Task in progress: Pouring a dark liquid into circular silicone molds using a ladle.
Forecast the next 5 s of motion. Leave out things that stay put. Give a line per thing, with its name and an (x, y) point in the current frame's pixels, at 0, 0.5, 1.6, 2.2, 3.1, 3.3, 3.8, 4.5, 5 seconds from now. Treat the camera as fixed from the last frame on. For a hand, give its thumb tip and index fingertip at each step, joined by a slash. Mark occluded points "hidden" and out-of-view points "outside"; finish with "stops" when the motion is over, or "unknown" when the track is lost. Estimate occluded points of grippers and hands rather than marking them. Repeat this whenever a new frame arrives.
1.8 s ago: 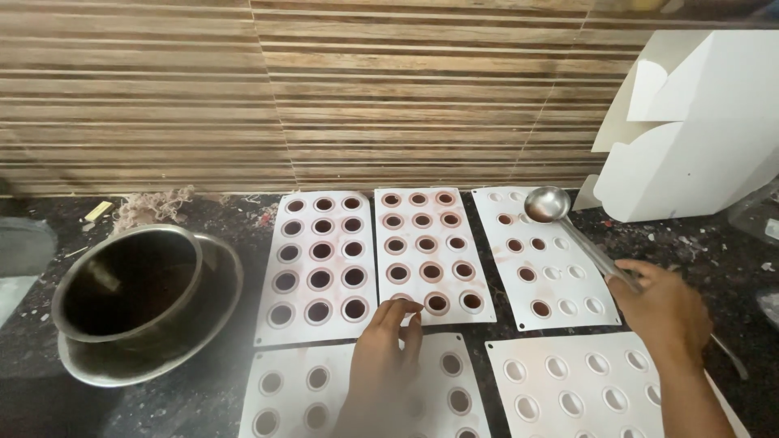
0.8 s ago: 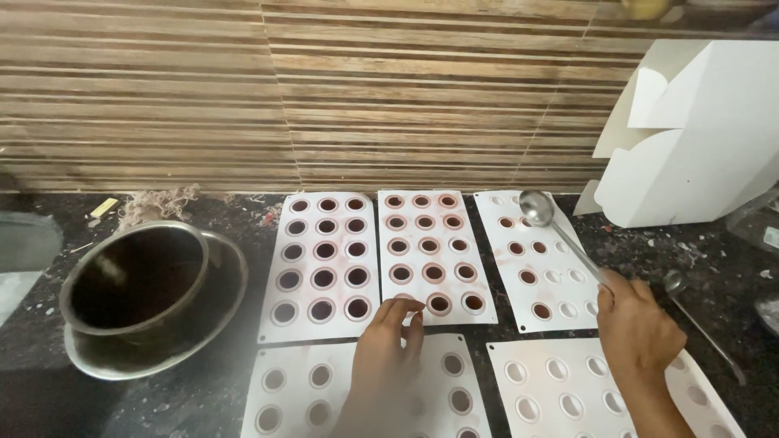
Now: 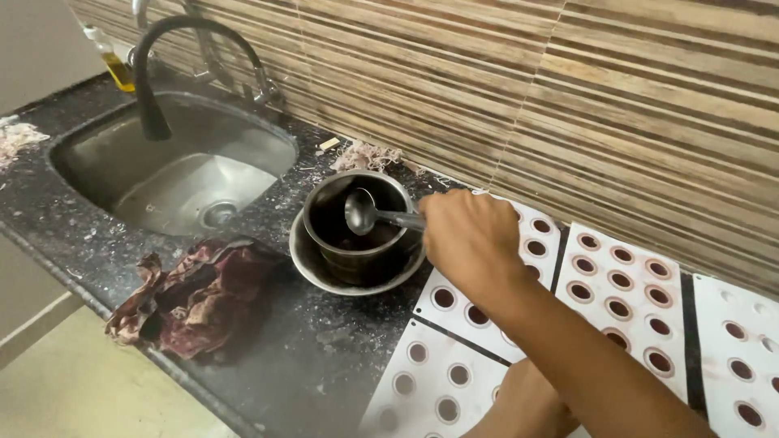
large steel ladle: (397, 219) (374, 228) outside outside outside outside outside (763, 268) (379, 227)
left hand: (590, 384)/(592, 361) (573, 386)/(573, 364) (593, 395)/(599, 386) (590, 387)/(592, 374) (585, 389)/(592, 374) (584, 390)/(591, 375) (583, 392)/(590, 376) (586, 388)/(589, 379) (565, 377)/(564, 360)
right hand: (440, 231)/(433, 225) (416, 231)/(411, 222) outside outside outside outside outside outside (414, 239)/(415, 223)

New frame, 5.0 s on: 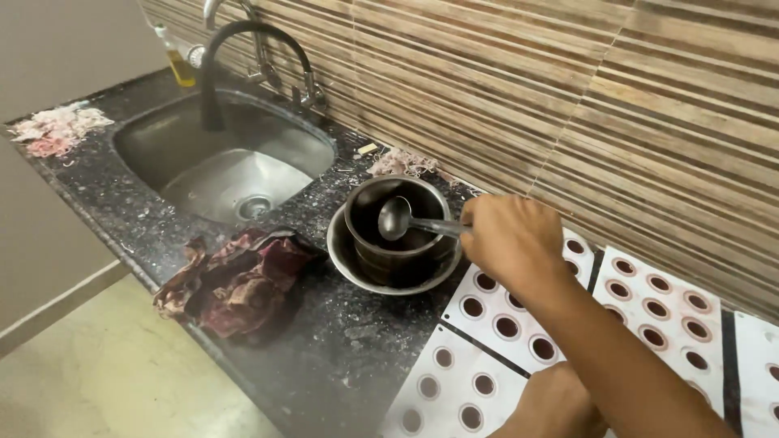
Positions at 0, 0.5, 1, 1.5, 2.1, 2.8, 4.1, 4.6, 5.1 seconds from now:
large steel ladle: (432, 225) (413, 232) (479, 217) outside outside outside outside outside outside
left hand: (608, 393)/(608, 376) (608, 401)/(624, 365) (622, 407)/(626, 398) (629, 411)/(632, 405) (618, 401)/(622, 390) (620, 399)/(623, 385) (602, 366)/(605, 361) stops
right hand: (468, 239)/(468, 224) (449, 241)/(453, 233) (542, 252)/(539, 244) outside outside outside outside outside outside

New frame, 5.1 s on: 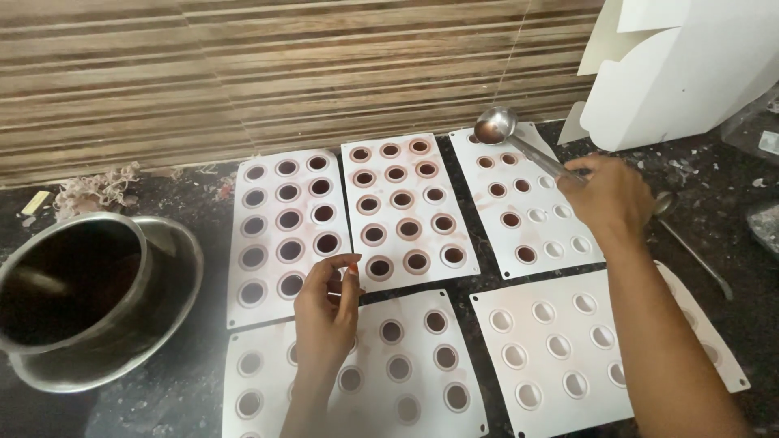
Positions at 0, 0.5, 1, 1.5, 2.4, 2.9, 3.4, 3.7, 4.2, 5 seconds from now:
large steel ladle: (532, 153) (532, 154) (548, 154) (555, 152) (511, 135) (117, 239) (84, 280) (91, 276) (159, 226) (416, 167)
left hand: (353, 269)/(358, 261) (351, 269)/(357, 261) (351, 270)/(357, 261) (351, 270)/(356, 261) (344, 272)/(348, 261) (332, 272)/(328, 260) (339, 281)/(331, 272) (330, 274)/(328, 262) (335, 272)/(334, 263) (343, 276)/(342, 264)
right hand: (560, 183)/(569, 168) (560, 183)/(568, 168) (577, 185)/(586, 169) (580, 184)/(589, 168) (547, 181)/(554, 163) (182, 233)/(178, 205) (134, 243)/(133, 241) (157, 253)/(163, 239) (224, 214)/(229, 201) (475, 190)/(477, 182)

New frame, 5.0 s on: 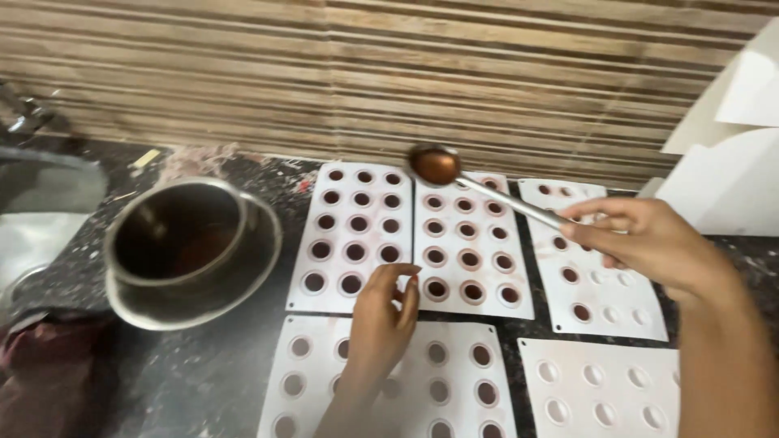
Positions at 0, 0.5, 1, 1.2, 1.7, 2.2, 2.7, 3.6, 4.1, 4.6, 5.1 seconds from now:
large steel ladle: (503, 198) (649, 219) (634, 222) (633, 221) (637, 221) (649, 221) (655, 221) (655, 220) (653, 219) (655, 215) (636, 192)
right hand: (559, 232)/(558, 225) (684, 260)/(694, 252) (661, 258)/(672, 253) (660, 257)/(671, 252) (662, 255)/(675, 250) (673, 255)/(684, 251) (679, 256)/(695, 251) (679, 259)/(696, 249) (677, 259)/(693, 249) (680, 262)/(698, 244) (671, 245)/(684, 233)

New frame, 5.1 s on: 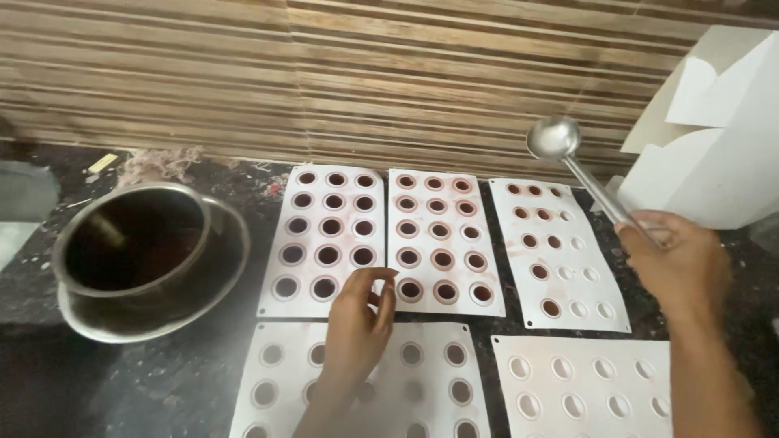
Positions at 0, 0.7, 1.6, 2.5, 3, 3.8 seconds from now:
large steel ladle: (590, 185) (154, 232) (185, 219) (404, 201) (633, 256) (627, 258)
right hand: (623, 233)/(633, 221) (200, 229)/(197, 209) (247, 216)/(253, 209) (475, 236)/(477, 224) (683, 314)/(694, 304) (652, 296)/(666, 291)

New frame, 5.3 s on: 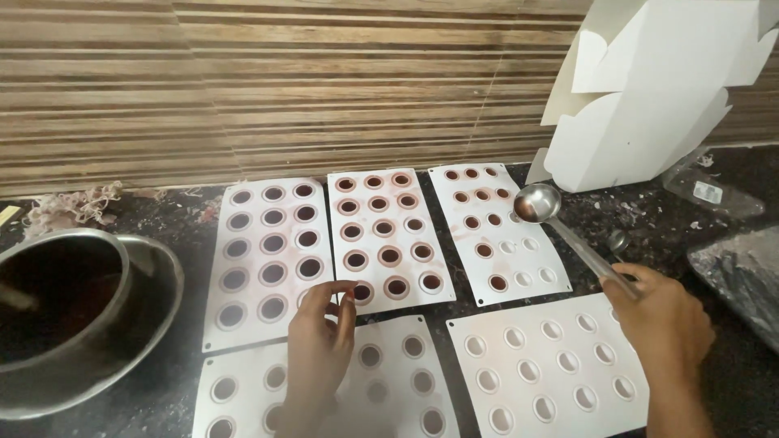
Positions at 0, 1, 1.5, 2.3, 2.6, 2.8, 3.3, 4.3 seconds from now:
large steel ladle: (579, 246) (571, 244) (562, 248) (84, 284) (62, 299) (75, 299) (142, 254) (547, 240)
left hand: (350, 297)/(350, 288) (346, 298)/(346, 288) (349, 298)/(349, 289) (348, 304)/(341, 289) (354, 306)/(345, 292) (348, 309)/(343, 291) (346, 300)/(347, 289) (363, 305)/(365, 298)
right hand: (606, 285)/(618, 273) (600, 292)/(613, 279) (594, 294)/(603, 281) (147, 262)/(139, 256) (114, 261)/(113, 257) (137, 275)/(136, 260) (217, 241)/(216, 229) (594, 287)/(598, 275)

